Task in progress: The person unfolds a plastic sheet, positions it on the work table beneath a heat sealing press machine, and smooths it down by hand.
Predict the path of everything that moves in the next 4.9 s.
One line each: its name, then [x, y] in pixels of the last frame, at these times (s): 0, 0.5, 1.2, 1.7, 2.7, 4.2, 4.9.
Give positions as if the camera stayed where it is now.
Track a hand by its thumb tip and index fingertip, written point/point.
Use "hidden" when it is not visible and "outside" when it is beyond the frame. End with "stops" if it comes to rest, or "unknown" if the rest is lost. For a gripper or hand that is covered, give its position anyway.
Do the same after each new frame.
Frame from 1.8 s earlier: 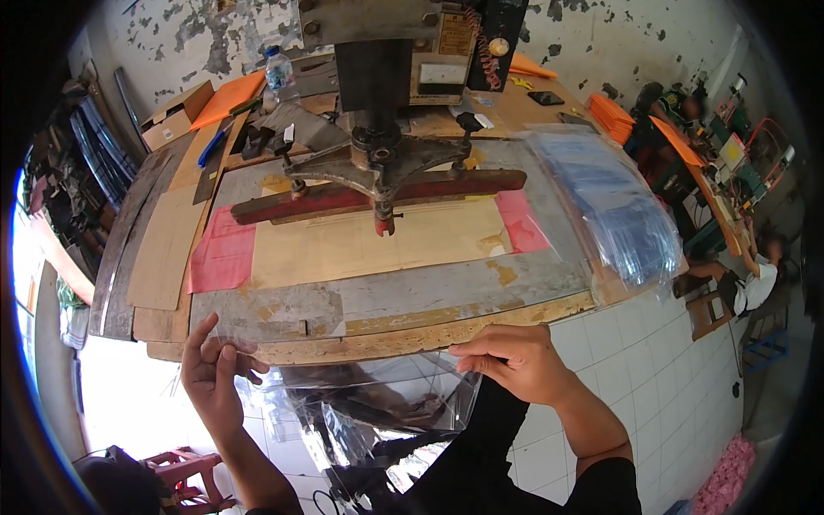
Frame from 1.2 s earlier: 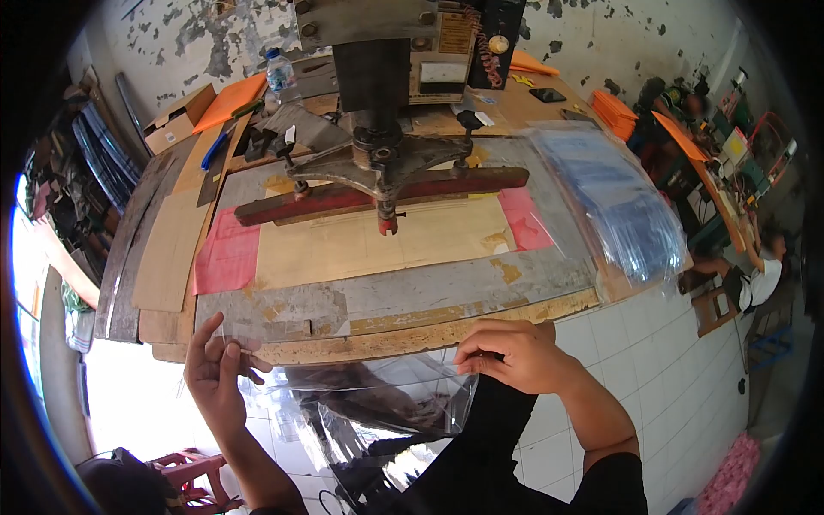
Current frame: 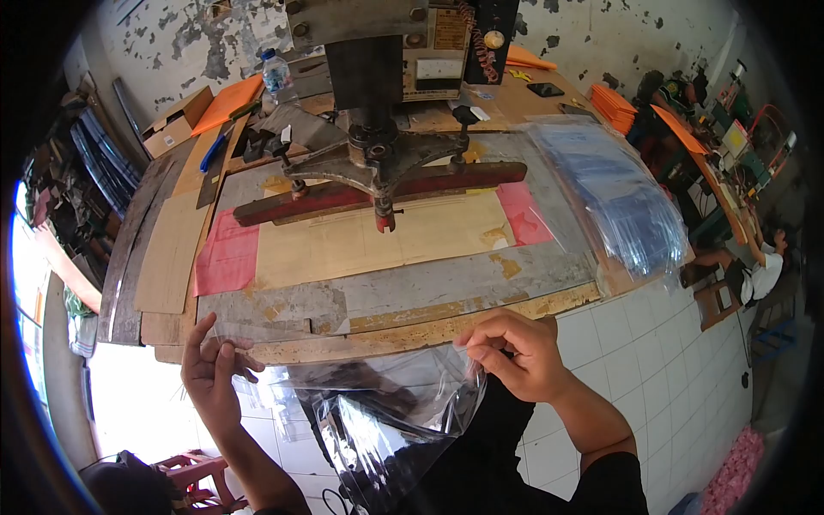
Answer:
clear plastic sheet: [373, 407] [363, 406] [358, 398] [357, 398] [369, 404] [397, 329] [396, 299]
left hand: [224, 345]/[209, 312] [216, 333]/[204, 302] [218, 323]/[206, 288] [222, 320]/[212, 284] [242, 321]/[233, 291] [307, 267]/[310, 255] [308, 270]/[314, 251]
right hand: [476, 351]/[471, 343] [468, 360]/[465, 352] [460, 371]/[462, 363] [460, 374]/[448, 367] [480, 332]/[471, 334] [466, 229]/[470, 222] [486, 249]/[466, 225]

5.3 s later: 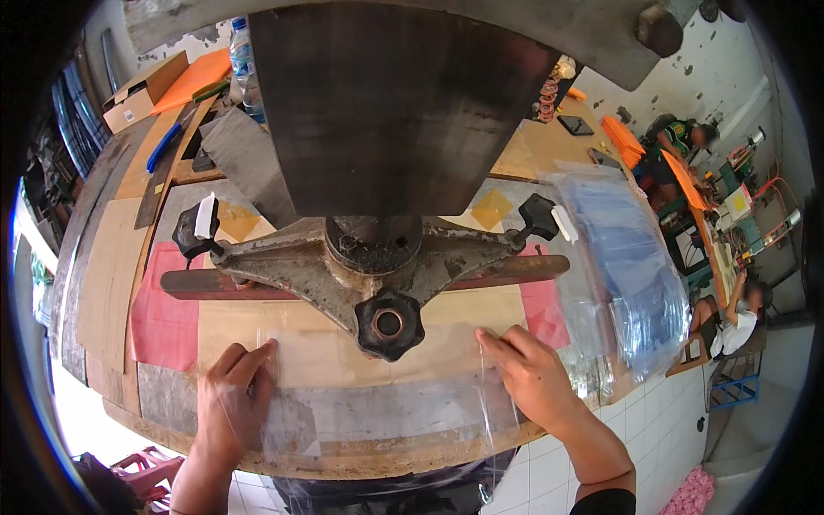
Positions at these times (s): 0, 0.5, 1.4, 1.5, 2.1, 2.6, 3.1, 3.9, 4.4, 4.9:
clear plastic sheet: [380, 430] [390, 412] [392, 416] [393, 417] [383, 418] [382, 417] [384, 418] [384, 417] [383, 421] [382, 428]
left hand: [260, 372]/[269, 346] [262, 350]/[269, 326] [262, 359]/[274, 327] [266, 358]/[274, 326] [284, 367]/[266, 332] [286, 368]/[266, 334] [286, 367]/[267, 331] [286, 366]/[264, 330] [278, 366]/[271, 353] [277, 365]/[256, 329]
right hand: [501, 364]/[483, 331] [502, 333]/[481, 299] [502, 331]/[480, 301] [502, 330]/[483, 301] [494, 327]/[480, 301] [497, 327]/[479, 299] [499, 327]/[480, 299] [500, 327]/[481, 301] stops

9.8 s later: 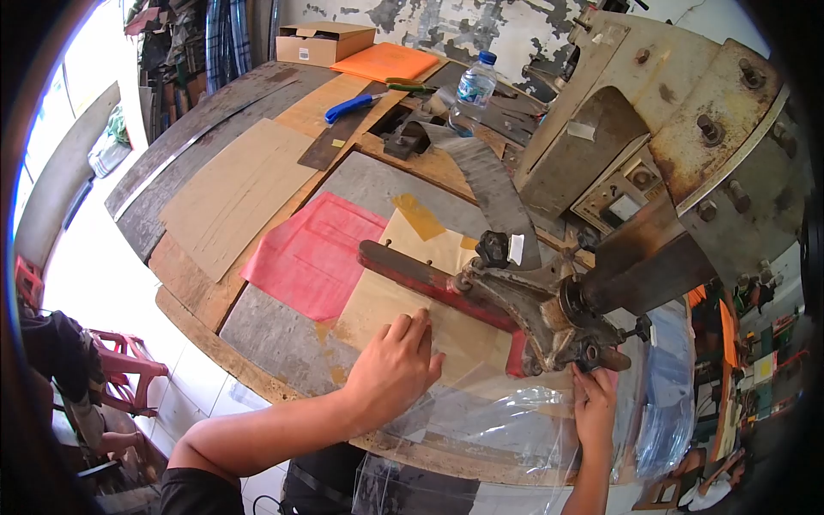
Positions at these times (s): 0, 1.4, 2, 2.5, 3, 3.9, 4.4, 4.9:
clear plastic sheet: [474, 433] [497, 444] stops
left hand: [439, 360]/[420, 324] [388, 396]/[396, 379] [383, 393]/[388, 388] stops
right hand: [578, 385]/[576, 369] [598, 439]/[602, 430] [604, 442]/[603, 441] [605, 443]/[603, 443] [606, 442]/[600, 443] stops

